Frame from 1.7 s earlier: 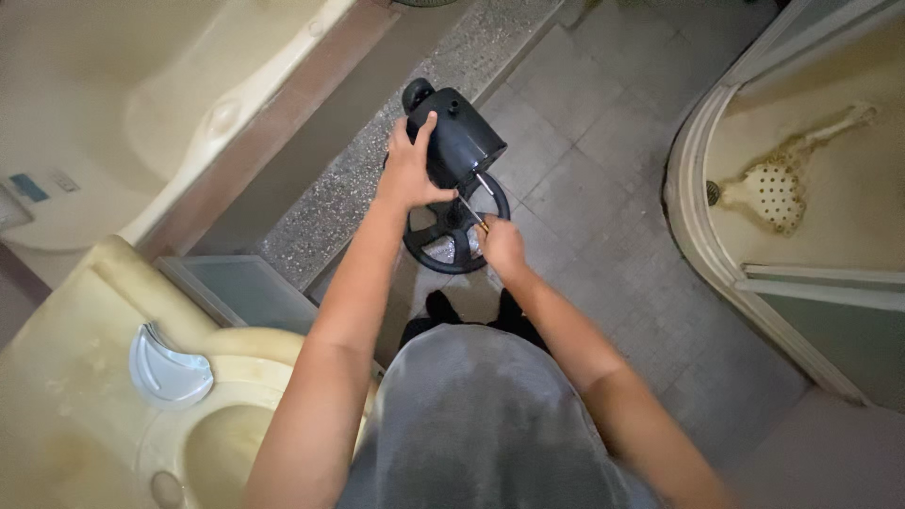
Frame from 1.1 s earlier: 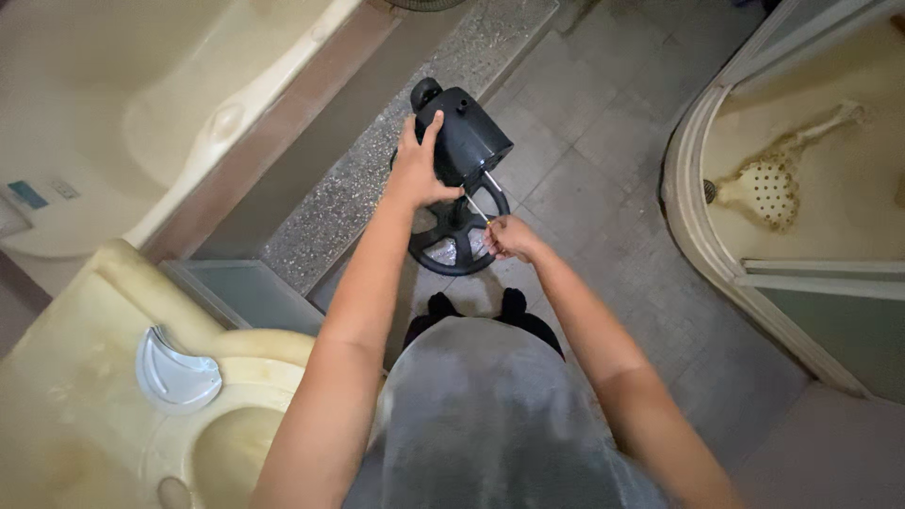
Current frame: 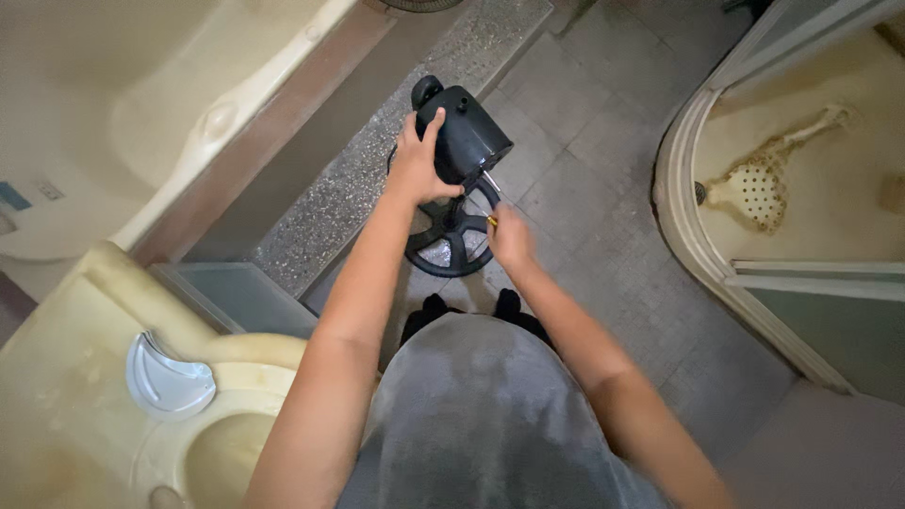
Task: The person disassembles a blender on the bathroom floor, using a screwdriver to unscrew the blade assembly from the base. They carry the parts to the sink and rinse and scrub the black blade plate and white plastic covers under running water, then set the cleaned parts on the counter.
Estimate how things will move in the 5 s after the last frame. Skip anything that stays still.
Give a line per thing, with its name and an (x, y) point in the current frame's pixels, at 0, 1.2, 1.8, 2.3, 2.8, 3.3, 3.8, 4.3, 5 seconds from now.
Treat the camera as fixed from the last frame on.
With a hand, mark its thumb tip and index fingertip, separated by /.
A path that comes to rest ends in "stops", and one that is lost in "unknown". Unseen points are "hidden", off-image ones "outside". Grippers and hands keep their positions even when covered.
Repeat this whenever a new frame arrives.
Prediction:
yellow-handled screwdriver: (489, 218) (484, 218) (485, 217) (486, 219) (481, 227) (479, 229) (479, 231) stops
left hand: (459, 195)/(441, 108) (456, 193)/(438, 106) (455, 194)/(435, 108) (459, 194)/(442, 104) (421, 177)/(408, 165) (452, 194)/(458, 183) (448, 198)/(457, 191) stops
right hand: (488, 217)/(495, 214) (479, 220)/(494, 215) (478, 209)/(481, 226) (478, 219)/(495, 220) (485, 223)/(474, 237) (475, 231)/(474, 241) (468, 235)/(479, 231) (470, 232)/(466, 243) (466, 237)/(476, 236)

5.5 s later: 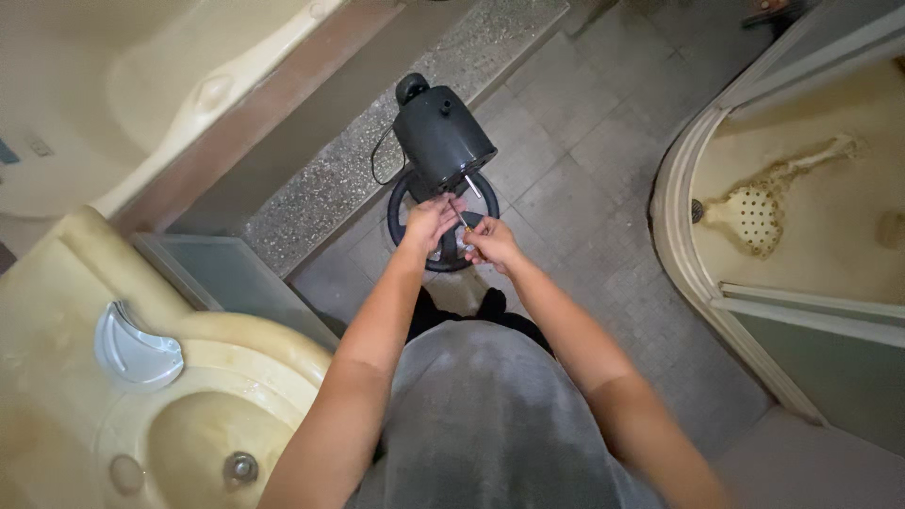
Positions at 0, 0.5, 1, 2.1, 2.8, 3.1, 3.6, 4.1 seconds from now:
yellow-handled screwdriver: (465, 225) (467, 228) (477, 229) (417, 357) (393, 450) (379, 458) (381, 446) (385, 446)
small metal screw: hidden (452, 208) (451, 225) (416, 366) (400, 432) (386, 456) (393, 459) hidden
left hand: (449, 188)/(459, 190) (448, 188)/(457, 188) (447, 216)/(455, 213) (417, 370)/(420, 363) (406, 435)/(406, 431) (397, 456)/(391, 454) (415, 440)/(404, 450) (416, 443)/(402, 456)
right hand: (457, 231)/(470, 232) (457, 231)/(470, 232) (468, 238)/(477, 231) (420, 374)/(409, 377) (402, 463)/(396, 463) (388, 462)/(383, 467) (390, 449)/(384, 449) (395, 449)/(389, 452)

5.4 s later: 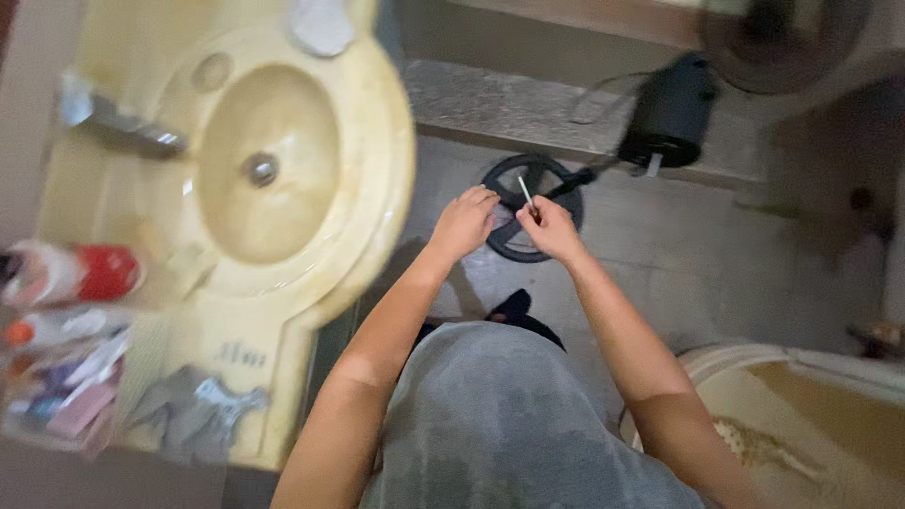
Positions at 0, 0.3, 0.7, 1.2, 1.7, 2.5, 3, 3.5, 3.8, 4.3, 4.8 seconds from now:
yellow-handled screwdriver: (530, 202) (578, 212) (599, 230) (569, 233) (575, 229) (570, 228) (575, 224) stops
left hand: (491, 219)/(496, 201) (549, 212)/(557, 195) (575, 179)/(596, 133) (575, 174)/(610, 145) (575, 175)/(607, 145) (572, 174)/(604, 146) (572, 173)/(602, 146) (577, 178)/(607, 150) stops
right hand: (521, 213)/(530, 219) (570, 221)/(574, 228) (589, 239)/(590, 234) (566, 238)/(565, 233) (573, 229)/(577, 222) (571, 224)/(557, 227) (574, 216)/(562, 225) (581, 223)/(582, 227) (574, 224)/(554, 228) (572, 227)/(574, 234) (576, 212)/(559, 231)

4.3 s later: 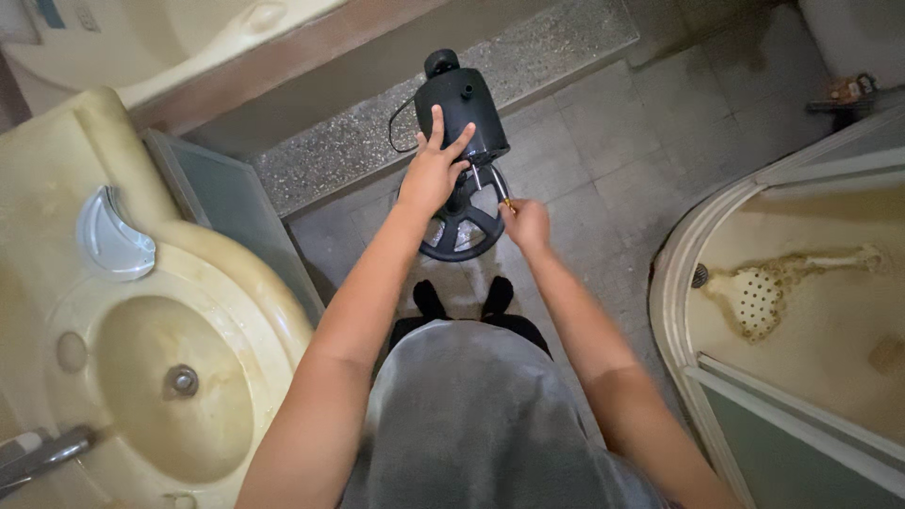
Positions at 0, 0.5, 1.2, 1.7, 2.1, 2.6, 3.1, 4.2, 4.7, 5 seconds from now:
left hand: (468, 168)/(475, 128) (470, 167)/(477, 127) (460, 164)/(468, 124) (460, 165)/(468, 125) (460, 163)/(468, 122) (463, 164)/(470, 120) (440, 198)/(439, 195) (472, 171)/(478, 161) stops

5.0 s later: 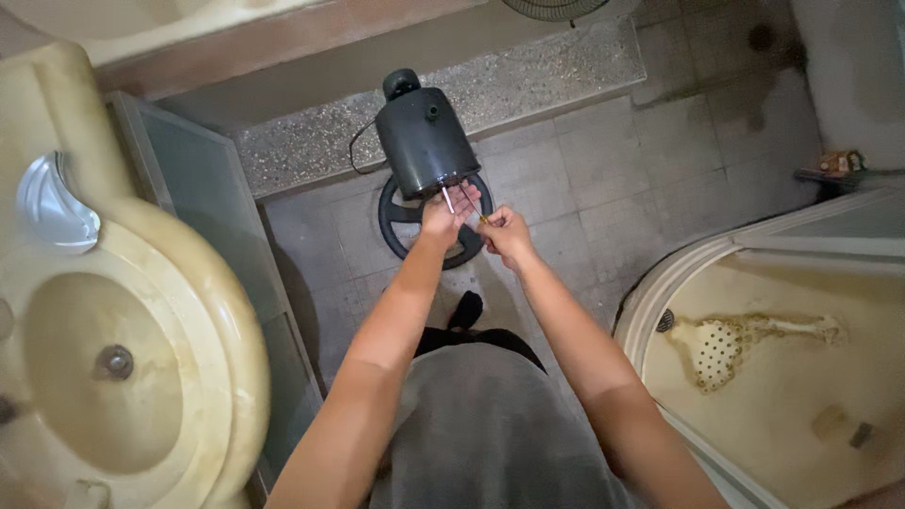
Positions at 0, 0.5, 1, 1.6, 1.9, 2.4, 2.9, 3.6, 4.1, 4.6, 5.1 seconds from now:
yellow-handled screwdriver: (481, 216) (474, 219) (474, 218) (479, 223) (490, 230) (481, 242) (385, 278) (304, 399) (276, 400) stops
small metal screw: hidden hidden hidden hidden (469, 205) (444, 247) (383, 283) (312, 394) (292, 393) (283, 414) (291, 406)
left hand: (456, 179)/(469, 177) (453, 177)/(466, 172) (460, 177)/(468, 176) (465, 181)/(470, 181) (468, 190)/(472, 191) (445, 242)/(447, 242) (380, 289)/(382, 285) (314, 396)/(317, 391) (292, 393)/(293, 389) (294, 419)/(282, 413) (307, 407)/(302, 400)
right hand: (475, 224)/(488, 222) (473, 219)/(470, 226) (470, 221)/(478, 227) (473, 226)/(481, 232) (486, 235)/(491, 238) (472, 254)/(483, 252) (381, 289)/(374, 285) (308, 408)/(300, 407) (281, 406)/(272, 409) (282, 403)/(275, 406) (284, 399)/(278, 401)

